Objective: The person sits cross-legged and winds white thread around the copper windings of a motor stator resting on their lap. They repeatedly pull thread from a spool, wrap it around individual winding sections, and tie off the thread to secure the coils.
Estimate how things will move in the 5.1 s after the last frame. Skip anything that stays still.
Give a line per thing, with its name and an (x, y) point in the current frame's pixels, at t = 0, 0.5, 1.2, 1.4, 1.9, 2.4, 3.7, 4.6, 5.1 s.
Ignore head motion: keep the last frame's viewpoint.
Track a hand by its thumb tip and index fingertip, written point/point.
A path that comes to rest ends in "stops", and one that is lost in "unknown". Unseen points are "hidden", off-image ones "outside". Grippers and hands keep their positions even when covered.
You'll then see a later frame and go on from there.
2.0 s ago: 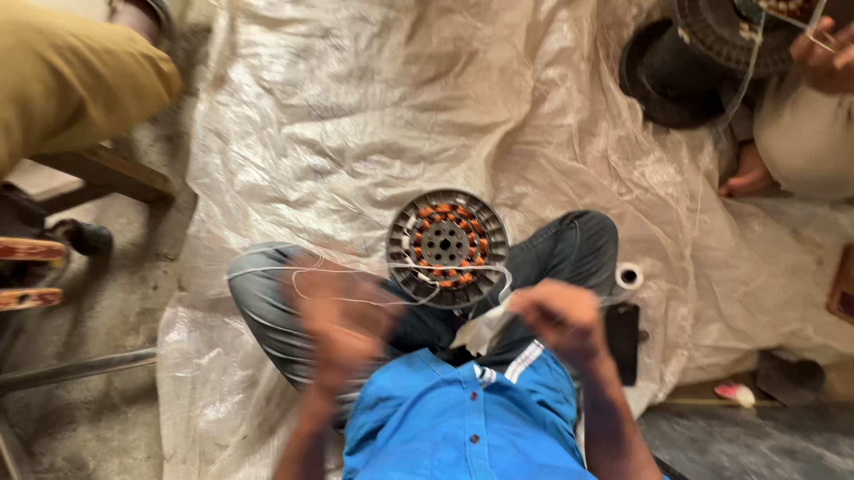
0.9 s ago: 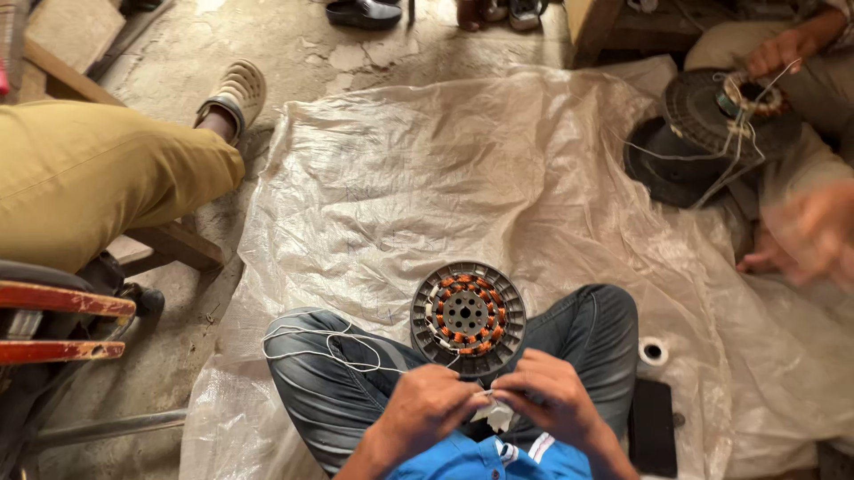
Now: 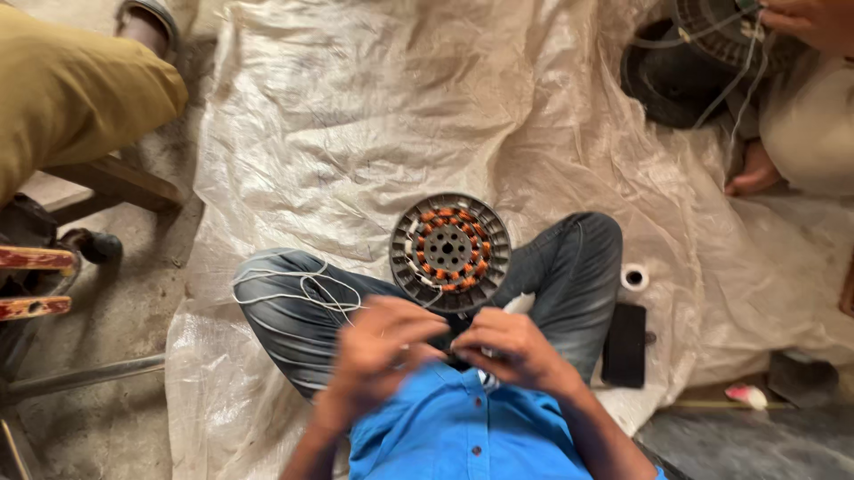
length of white thread: (318, 291) (334, 296) (330, 300) (331, 294) (326, 291) (330, 289) stops
left hand: (435, 355)/(434, 327) (465, 345)/(462, 339) (484, 338)/(475, 333) (467, 337)/(457, 327) (450, 333)/(453, 336) (442, 325)/(436, 309) (438, 302)/(431, 308) (445, 296)/(438, 281) (451, 299)/(453, 289)
right hand: (466, 352)/(464, 342) (504, 296)/(510, 287) (489, 305)/(476, 297) (490, 299)/(480, 283) (475, 338)/(472, 323) (480, 323)/(482, 314) (471, 266)/(473, 266) (459, 251)/(466, 254) (452, 269)/(456, 258)

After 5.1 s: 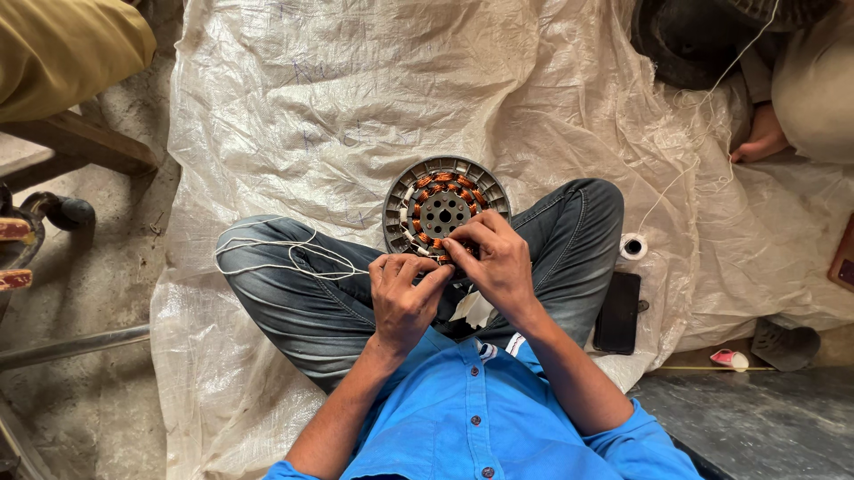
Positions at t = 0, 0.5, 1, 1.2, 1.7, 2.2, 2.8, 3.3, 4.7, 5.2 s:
length of white thread: (318, 259) (325, 262) (339, 273) (337, 271) (437, 269) (434, 266) (440, 263) (535, 255) (533, 253) (524, 264)
left hand: (447, 275)/(449, 265) (458, 312)/(461, 299) (445, 325)/(452, 320) (419, 274)/(437, 280) (435, 285)/(436, 285) (430, 286)/(439, 285) (438, 294)/(446, 294) (417, 287)/(424, 290) (413, 244)/(427, 246) (426, 236)/(420, 227)
right hand: (448, 245)/(453, 233) (426, 377)/(412, 350) (464, 312)/(454, 296) (483, 323)/(477, 309) (669, 232)/(718, 228) (486, 281)/(490, 273) (500, 274)/(503, 258) (726, 245)/(735, 245) (444, 284)/(445, 274) (453, 277)/(454, 264)

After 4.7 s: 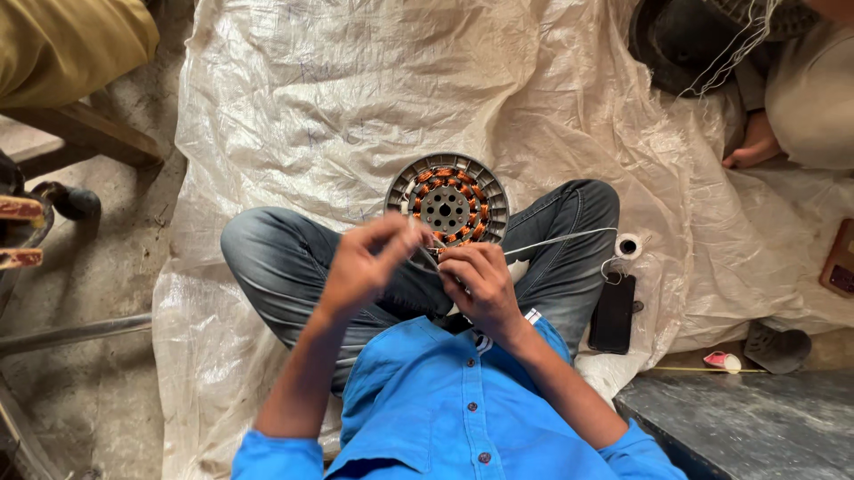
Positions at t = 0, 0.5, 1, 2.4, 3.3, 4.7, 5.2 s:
length of white thread: (527, 247) (519, 259) (457, 253) (452, 243) (441, 233) (448, 234) (466, 314)
left hand: (413, 236)/(426, 239) (424, 230)/(419, 222) (454, 262)/(450, 248) (458, 255)/(446, 244) (455, 256)/(440, 251) (448, 261)/(450, 242) (443, 258)/(446, 239)
right hand: (442, 278)/(443, 267) (450, 272)/(451, 258) (466, 275)/(468, 266) (464, 252)/(467, 246) (446, 227)/(449, 215) (465, 263)/(478, 252) (572, 322)/(520, 322)

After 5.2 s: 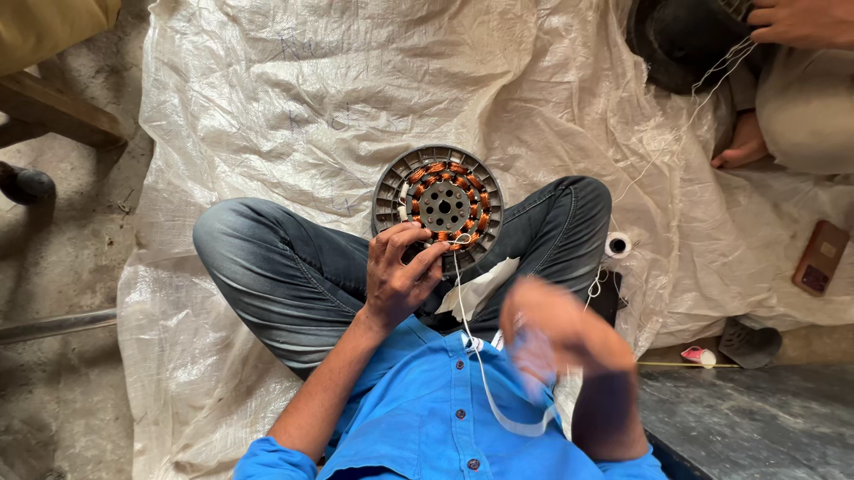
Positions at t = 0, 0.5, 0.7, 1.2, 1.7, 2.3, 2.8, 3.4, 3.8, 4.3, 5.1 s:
length of white thread: (467, 327) (447, 283) (440, 279) (442, 274) (448, 283) (450, 281) (432, 281) (432, 278) (440, 292) (497, 301) (410, 251)
left hand: (439, 260)/(444, 242) (435, 255)/(442, 238) (436, 258)/(444, 239) (443, 256)/(445, 242) (445, 262)/(445, 252) (414, 258)/(428, 245) (413, 251)/(426, 242) (415, 250)/(430, 241) (420, 250)/(428, 237) (433, 320)/(434, 309) (248, 257)/(265, 247)
right hand: (579, 341)/(522, 335) (447, 305)/(452, 295) (436, 324)/(437, 311) (434, 321)/(438, 312) (447, 329)/(456, 324) (461, 321)/(468, 317) (438, 321)/(442, 320) (426, 328)/(434, 324) (442, 334)/(452, 328) (615, 301)/(599, 306) (541, 257)/(543, 250)

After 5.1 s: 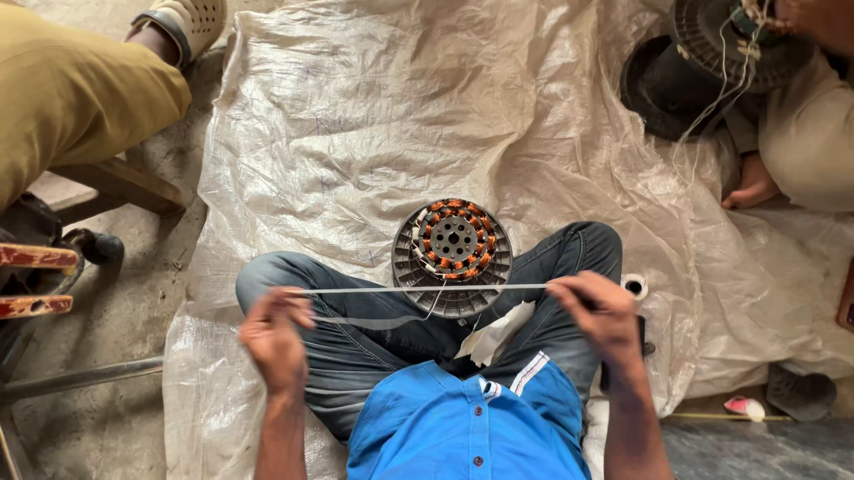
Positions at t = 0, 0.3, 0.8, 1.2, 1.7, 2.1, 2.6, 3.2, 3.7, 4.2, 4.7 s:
length of white thread: (427, 288) (384, 317) (376, 293) (347, 307) (366, 301) (384, 295) (337, 295) (344, 297) (344, 294) (337, 293) (335, 289)
left hand: (285, 298)/(299, 289) (459, 373)/(447, 314) (240, 288)/(219, 279) (445, 350)/(445, 339) (378, 304)/(379, 301) (336, 304)/(344, 290) (460, 347)/(460, 323) (489, 339)/(485, 334) (456, 324)/(460, 320) (440, 302)/(451, 305) (441, 303)/(448, 311)
right hand: (551, 290)/(553, 283) (466, 351)/(467, 341) (524, 305)/(522, 299) (479, 339)/(478, 331) (488, 331)/(487, 323) (505, 319)/(504, 311) (473, 347)/(473, 333) (489, 308)/(476, 302) (475, 324)/(472, 306) (479, 318)/(487, 311) (490, 311)/(495, 305)

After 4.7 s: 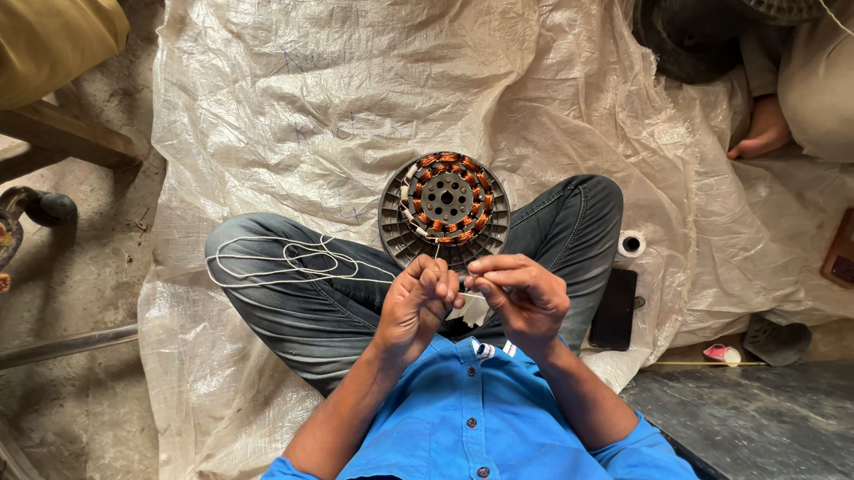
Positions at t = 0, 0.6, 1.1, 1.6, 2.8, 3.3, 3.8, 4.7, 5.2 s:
length of white thread: (310, 260) (310, 258) (308, 256) (309, 255) (312, 256) (331, 273) (432, 245) (500, 240) (468, 245)
left hand: (429, 274)/(436, 281) (426, 268)/(423, 260) (434, 265)/(430, 257) (437, 254)/(433, 234) (443, 278)/(442, 265) (465, 334)/(471, 318) (394, 251)/(418, 260) (410, 260)/(419, 252) (410, 262)/(418, 253)
right hand: (483, 283)/(489, 277) (478, 226)/(482, 224) (478, 218)/(480, 217) (462, 202)/(469, 206) (446, 274)/(444, 247) (453, 348)/(444, 324) (673, 297)/(631, 274) (696, 233)/(699, 229) (501, 255)/(506, 248)

